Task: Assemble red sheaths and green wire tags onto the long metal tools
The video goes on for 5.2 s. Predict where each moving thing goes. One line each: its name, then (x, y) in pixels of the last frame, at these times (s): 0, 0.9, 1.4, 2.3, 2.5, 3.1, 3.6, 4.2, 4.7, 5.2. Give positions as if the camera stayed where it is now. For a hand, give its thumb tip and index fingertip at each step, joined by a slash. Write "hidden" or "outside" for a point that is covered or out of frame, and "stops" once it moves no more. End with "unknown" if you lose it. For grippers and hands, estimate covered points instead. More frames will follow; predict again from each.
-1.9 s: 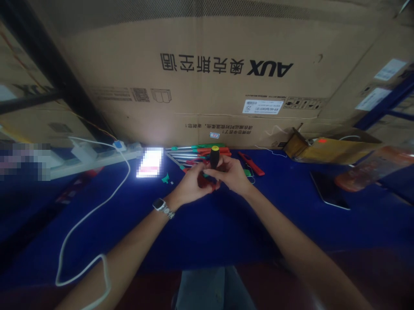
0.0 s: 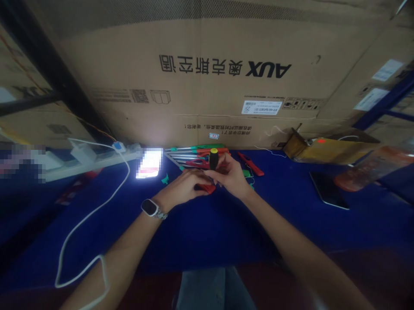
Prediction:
black and yellow screwdriver: (213, 162) (214, 162) (218, 162) (225, 167) (222, 180) (215, 191) (206, 194) stops
orange-red long-neck lighter: (204, 186) (203, 186) (203, 187) (204, 176) (199, 170) (199, 172) (201, 157) (226, 159) (221, 149) (205, 144)
left hand: (208, 195)/(214, 188) (211, 195)/(215, 190) (210, 195)/(214, 190) (204, 178)/(217, 174) (202, 171)/(212, 167) (202, 170)/(215, 170) (199, 174)/(225, 165) (218, 171)/(219, 150) (207, 143)/(204, 147) (190, 151)/(195, 151)
right hand: (205, 173)/(218, 167) (206, 172)/(219, 171) (213, 171)/(207, 172) (218, 160)/(222, 173) (210, 174)/(219, 184) (203, 180)/(208, 181) (215, 165)/(206, 172) (228, 158)/(224, 169) (231, 160)/(231, 151) (219, 145)/(214, 139)

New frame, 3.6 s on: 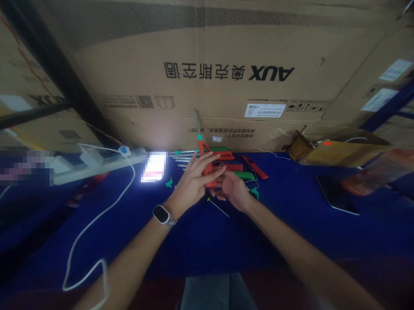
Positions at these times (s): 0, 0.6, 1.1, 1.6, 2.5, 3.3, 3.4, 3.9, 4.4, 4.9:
orange-red long-neck lighter: (206, 161) (229, 163) (224, 153) (208, 148) stops
green lighter shell: (243, 175) (243, 175) (243, 175) (243, 175) hidden (230, 171) (229, 170) (239, 175) stops
left hand: (203, 177)/(230, 169) (222, 175)/(223, 154) (211, 146)/(209, 151) (194, 154)/(199, 154) (200, 161)/(205, 161) (204, 165)/(207, 164) (202, 166)/(205, 163) (202, 173)/(210, 171) (208, 158)/(217, 155) (246, 173)/(256, 162)
right hand: (220, 168)/(210, 176) (233, 162)/(228, 172) (235, 163)/(235, 154) (223, 148)/(218, 142) (219, 164)/(216, 163) (230, 173)/(227, 170) (230, 170)/(227, 167) (246, 168)/(239, 162) (257, 171)/(253, 164) (262, 170)/(256, 166)

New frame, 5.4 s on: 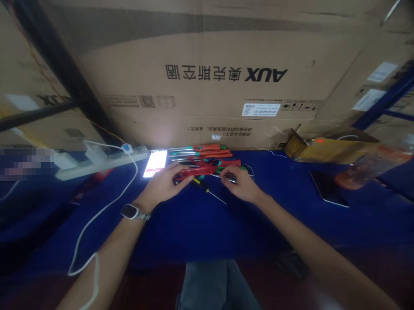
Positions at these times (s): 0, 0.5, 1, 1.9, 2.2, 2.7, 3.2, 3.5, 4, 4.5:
red lighter shell half: (196, 172) (192, 172) (204, 184) stops
green lighter shell: (242, 170) (242, 170) (223, 168) (215, 156) (225, 154) stops
left hand: (191, 176)/(191, 169) (188, 178)/(187, 171) (199, 183)/(200, 178) (205, 162)/(207, 163) (219, 175)/(219, 172) (223, 170)/(224, 170) (225, 164)/(223, 164) (219, 158)/(214, 156) (196, 148)/(196, 149) (191, 152)/(191, 152)
right hand: (220, 179)/(220, 180) (215, 201)/(214, 196) (224, 173)/(222, 170) (220, 152)/(214, 148) (237, 167)/(231, 167) (244, 173)/(240, 168) (255, 170)/(247, 162) (232, 172)/(228, 170) (218, 156)/(221, 157) (215, 161)/(217, 161)

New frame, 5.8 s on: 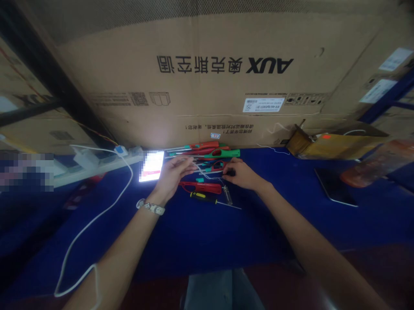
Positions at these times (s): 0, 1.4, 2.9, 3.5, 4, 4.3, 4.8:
silver metal tube: (217, 174) (221, 153) (174, 154) (172, 153) (171, 152) (176, 153) (186, 157)
left hand: (194, 159)/(192, 159) (197, 159)/(194, 160) (172, 148)/(171, 152) (169, 146)/(166, 152) (171, 146)/(168, 151) (173, 147)/(171, 154) (188, 154)/(185, 160)
right hand: (224, 177)/(223, 174) (229, 158)/(226, 167) (218, 162)/(216, 167) (217, 163)/(217, 168) (217, 163)/(217, 168) (216, 164)/(216, 169) (211, 165)/(212, 170)

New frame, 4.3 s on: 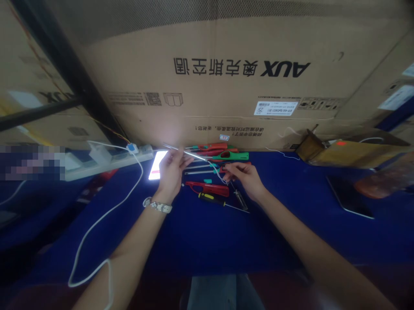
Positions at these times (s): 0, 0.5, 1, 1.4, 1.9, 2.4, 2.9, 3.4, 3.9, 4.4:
silver metal tube: (188, 153) (197, 157) (195, 156) (201, 158) (203, 161) (203, 158) (206, 161) stops
clear lighter fuel tank with wires: (241, 199) (241, 199) (239, 200) (236, 195) stops
left hand: (184, 147)/(182, 154) (199, 154)/(195, 160) (192, 150)/(189, 156) (205, 156)/(201, 160) (203, 157)/(198, 161) (201, 155)/(201, 152) (206, 156)/(208, 156) (207, 157)/(207, 154) (211, 160)/(210, 162) (211, 163)/(212, 157)
right hand: (226, 165)/(225, 170) (222, 167)/(222, 172) (226, 163)/(227, 171) (221, 167)/(220, 170) (223, 164)/(224, 171) (220, 173)/(222, 169) stops

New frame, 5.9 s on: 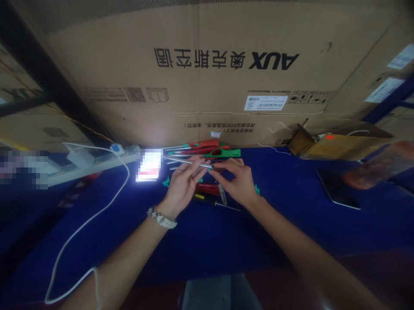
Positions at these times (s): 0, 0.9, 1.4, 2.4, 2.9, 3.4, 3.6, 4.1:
silver metal tube: (190, 162) (188, 161) (187, 161) (190, 160) (183, 159) (181, 159) (180, 158) (175, 157)
clear lighter fuel tank with wires: (223, 195) (224, 196) (219, 194) (221, 197) (218, 182) stops
left hand: (200, 161)/(198, 157) (201, 160)/(199, 161) (199, 160)/(196, 160) (204, 161)/(204, 162) (194, 157)/(192, 158) (193, 154)/(190, 157) (191, 153)/(189, 157) (187, 152)/(185, 156)
right hand: (211, 171)/(211, 169) (210, 173)/(209, 174) (210, 172)/(209, 169) (210, 172)/(214, 172) (208, 190)/(210, 178) (206, 186)/(206, 172) (205, 180)/(206, 181) (209, 171)/(212, 178)

